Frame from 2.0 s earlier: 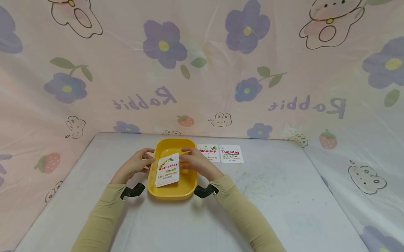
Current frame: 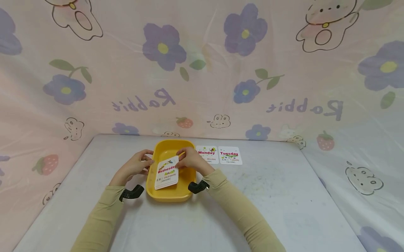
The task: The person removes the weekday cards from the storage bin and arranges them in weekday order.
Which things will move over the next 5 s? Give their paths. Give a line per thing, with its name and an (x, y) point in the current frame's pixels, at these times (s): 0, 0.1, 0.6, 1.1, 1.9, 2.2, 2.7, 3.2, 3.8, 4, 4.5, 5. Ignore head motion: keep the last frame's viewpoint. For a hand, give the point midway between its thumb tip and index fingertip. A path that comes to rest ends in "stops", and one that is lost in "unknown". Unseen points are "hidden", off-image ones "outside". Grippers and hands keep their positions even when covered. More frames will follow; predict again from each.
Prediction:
Wednesday flashcard: (167, 173) (166, 173) (167, 171) (167, 170) (169, 164) (169, 164) (172, 166) (174, 167) (178, 165) (184, 162) (200, 156) (219, 156)
right hand: (177, 162) (177, 162) (177, 162) (178, 161) (181, 157) (182, 157) (182, 159) (183, 161) (189, 158) (195, 156) (212, 151) (232, 153)

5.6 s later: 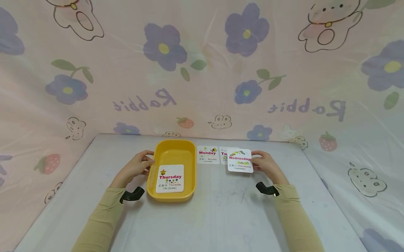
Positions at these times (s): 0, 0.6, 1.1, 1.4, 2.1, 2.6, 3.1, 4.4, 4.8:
Wednesday flashcard: (240, 160) (247, 159) (251, 158) stops
right hand: (252, 158) (260, 157) (264, 157) (266, 157) (266, 156) (267, 156) (266, 157) stops

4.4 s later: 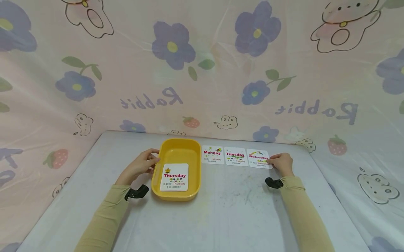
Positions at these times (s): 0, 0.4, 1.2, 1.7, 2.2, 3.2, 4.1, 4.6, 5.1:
right hand: (272, 161) (272, 161) (255, 148) (235, 146) (210, 151) (187, 159) (186, 160) (186, 161) (183, 161)

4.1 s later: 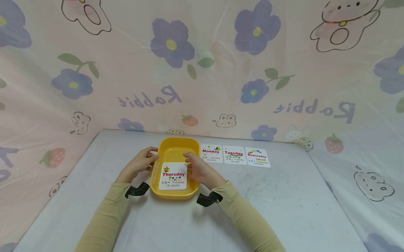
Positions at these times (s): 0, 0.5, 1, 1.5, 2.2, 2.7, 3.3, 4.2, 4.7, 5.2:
Thursday flashcard: (173, 176) (172, 177) (172, 175) (171, 174) (171, 174) (171, 174) (171, 174) (172, 169) (173, 165) (174, 164)

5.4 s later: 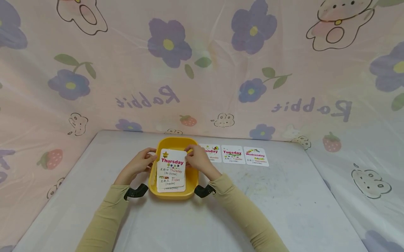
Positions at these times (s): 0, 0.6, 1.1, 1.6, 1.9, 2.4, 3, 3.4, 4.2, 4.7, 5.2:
Thursday flashcard: (172, 163) (177, 157) (193, 149) (207, 153) (213, 159) (216, 165) (214, 172) (212, 173) stops
right hand: (185, 156) (192, 150) (208, 142) (222, 146) (226, 152) (229, 159) (226, 167) (224, 168) stops

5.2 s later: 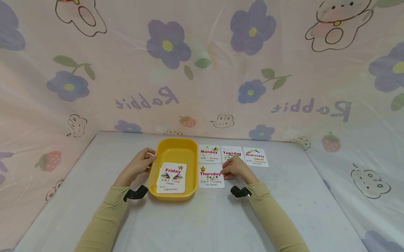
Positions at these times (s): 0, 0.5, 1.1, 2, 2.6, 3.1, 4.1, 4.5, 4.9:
right hand: (224, 172) (225, 173) (222, 166) (192, 155) (183, 157) (181, 157) stops

